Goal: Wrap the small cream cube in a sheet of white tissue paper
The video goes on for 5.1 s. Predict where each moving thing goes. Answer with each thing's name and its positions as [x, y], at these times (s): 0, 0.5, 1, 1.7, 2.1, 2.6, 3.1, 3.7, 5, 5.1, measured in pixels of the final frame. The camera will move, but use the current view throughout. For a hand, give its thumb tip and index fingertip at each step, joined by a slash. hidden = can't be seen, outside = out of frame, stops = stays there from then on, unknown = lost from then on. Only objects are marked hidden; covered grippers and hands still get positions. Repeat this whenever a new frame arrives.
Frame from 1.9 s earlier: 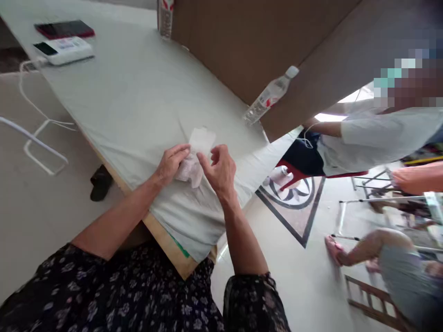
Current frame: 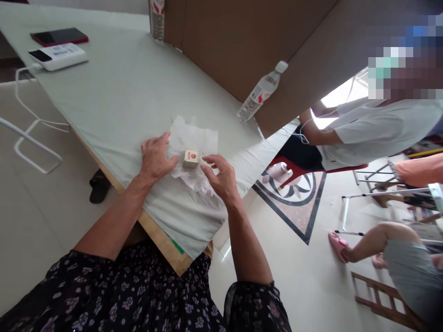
small cream cube with red print: [191, 159] [232, 153] [231, 154] [231, 154] [232, 155] [188, 160] [190, 160] [190, 162] [192, 159] [193, 157]
white tissue paper sheet: [193, 154] [192, 156] [189, 157] [190, 158] [189, 156] [189, 156] [189, 156] [189, 156] [191, 146] [192, 145]
left hand: [174, 157]/[173, 135] [172, 168]/[179, 151] [166, 169]/[173, 150] [180, 176]/[183, 157] [181, 175]/[182, 153] [182, 175]/[182, 152] [181, 175]/[183, 152] [178, 167]/[180, 149] [191, 157]/[186, 160] [192, 157]/[186, 160]
right hand: [201, 164]/[198, 159] [227, 158]/[232, 147] [187, 182]/[192, 161] [214, 167]/[215, 159] [225, 156]/[233, 146] [188, 169]/[187, 151] [190, 168]/[189, 149] [195, 180]/[189, 181] [197, 157]/[200, 162] [196, 155]/[199, 162]

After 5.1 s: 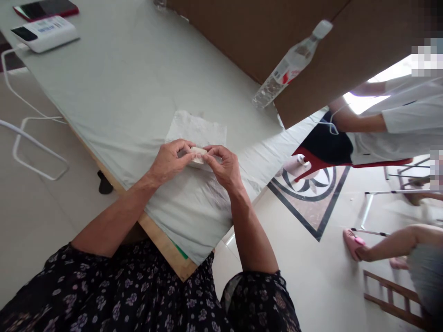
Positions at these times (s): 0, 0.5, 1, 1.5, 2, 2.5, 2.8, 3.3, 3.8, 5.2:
small cream cube with red print: [198, 156] [198, 163] hidden hidden hidden [200, 162] [203, 164] hidden hidden hidden
white tissue paper sheet: [197, 141] [200, 149] [197, 147] [194, 146] [202, 142] [209, 152] [209, 152] [204, 148] [199, 148] [199, 145]
left hand: [197, 155]/[190, 158] [197, 158]/[193, 156] [171, 153]/[174, 145] [172, 155]/[164, 150] [187, 156]/[186, 156] [192, 162]/[196, 160] [196, 162]/[199, 156] [197, 164]/[198, 159] [197, 164]/[200, 150] [195, 167]/[204, 148]
right hand: [202, 154]/[206, 160] [217, 155]/[214, 154] [191, 167]/[188, 160] [187, 163]/[188, 159] [190, 161]/[191, 140] [226, 171]/[232, 160] [214, 164]/[229, 154] [208, 160]/[217, 143] [203, 164]/[202, 146] [205, 154]/[198, 143]

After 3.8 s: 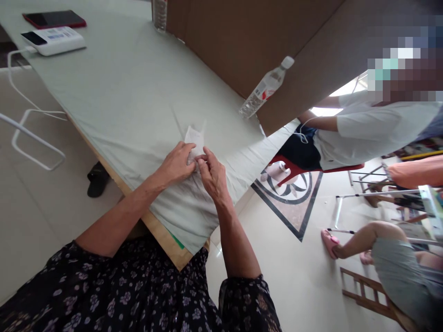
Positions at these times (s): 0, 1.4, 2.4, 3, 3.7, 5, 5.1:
white tissue paper sheet: [195, 147] [195, 145] [196, 145] [201, 144] [198, 157] stops
left hand: [193, 161]/[196, 149] [191, 164]/[200, 147] [191, 165]/[200, 157] [192, 165]/[204, 157] [190, 163]/[192, 144] stops
right hand: [199, 160]/[198, 145] [201, 152]/[194, 143] [195, 136]/[200, 142] [200, 136]/[202, 140] [201, 151]/[195, 153] [197, 160]/[196, 153] [196, 161]/[196, 154]

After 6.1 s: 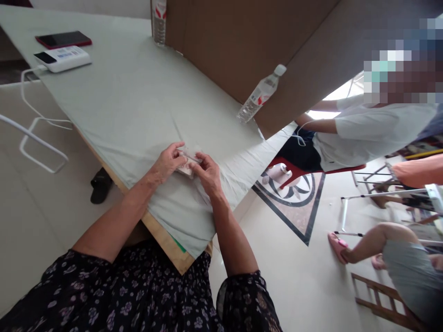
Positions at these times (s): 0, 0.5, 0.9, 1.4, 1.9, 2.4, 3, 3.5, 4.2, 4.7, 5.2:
small cream cube with red print: [186, 167] [186, 163] [187, 165] [185, 163] [181, 161] [180, 158] [176, 153] [179, 154] hidden hidden hidden
white tissue paper sheet: [187, 164] [186, 161] [187, 164] [185, 163] [181, 161] [180, 158] [176, 154] [180, 156] [181, 149] [192, 148] [191, 145]
left hand: [186, 159]/[185, 144] [185, 154]/[185, 143] [182, 152]/[186, 144] [177, 150]/[180, 142] [172, 151]/[174, 141] [173, 151]/[173, 139] [161, 141]/[161, 133] [173, 151]/[167, 136] [182, 159]/[177, 135] [186, 153]/[186, 150] [187, 158]/[186, 144]
right hand: [189, 161]/[192, 153] [191, 151]/[190, 152] [183, 172]/[181, 164] [180, 169]/[184, 152] [174, 168]/[184, 148] [172, 164]/[177, 148] [181, 147]/[181, 143] [181, 155]/[180, 151] [189, 131]/[188, 137] [203, 105]/[205, 114] [188, 148]/[198, 153]

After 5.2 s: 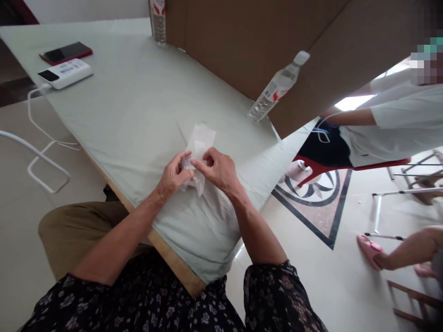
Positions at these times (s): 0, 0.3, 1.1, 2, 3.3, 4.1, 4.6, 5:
small cream cube with red print: hidden hidden [187, 170] [186, 169] [241, 167] [241, 167] [237, 168] [185, 172]
white tissue paper sheet: [198, 157] [200, 158] [184, 155] [184, 165] stops
left hand: [194, 171]/[192, 154] [193, 170]/[191, 164] [153, 160]/[153, 148] [182, 190]/[179, 159] [184, 171]/[183, 161] [217, 203]/[222, 198] [182, 186]/[184, 169] [179, 191]/[178, 161]
right hand: [194, 159]/[206, 164] [210, 154]/[211, 159] [197, 165]/[200, 148] [188, 179]/[187, 159] [202, 153]/[199, 144] [222, 150]/[216, 138] [233, 171]/[238, 159] [188, 179]/[183, 163]

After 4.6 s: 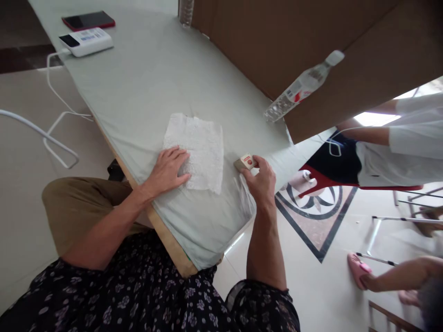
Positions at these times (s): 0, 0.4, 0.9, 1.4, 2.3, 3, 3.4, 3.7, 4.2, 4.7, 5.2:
small cream cube with red print: [245, 164] [193, 160] [195, 160] [195, 161] [197, 160] [197, 164] hidden hidden hidden hidden [200, 165]
white tissue paper sheet: [193, 153] [193, 153] [193, 153] [193, 153] [196, 144] [198, 150] [196, 147] [195, 146] [195, 147] [205, 145] [207, 154]
left hand: [187, 173]/[192, 157] [184, 178]/[187, 148] [184, 178]/[186, 150] [176, 189]/[183, 175] [193, 159]/[189, 161] [193, 158]/[189, 159] [176, 156]/[176, 147] [172, 155]/[168, 147] [173, 156]/[170, 155] [193, 161]/[198, 161] [193, 166]/[198, 163]
right hand: [241, 167]/[248, 156] [194, 168]/[192, 151] [196, 169]/[196, 149] [201, 181]/[194, 182] [201, 158]/[204, 161] [213, 158]/[209, 153] [192, 169]/[189, 160] [189, 168]/[186, 160] [189, 167]/[187, 162] [194, 171]/[191, 159] [220, 172]/[231, 161]

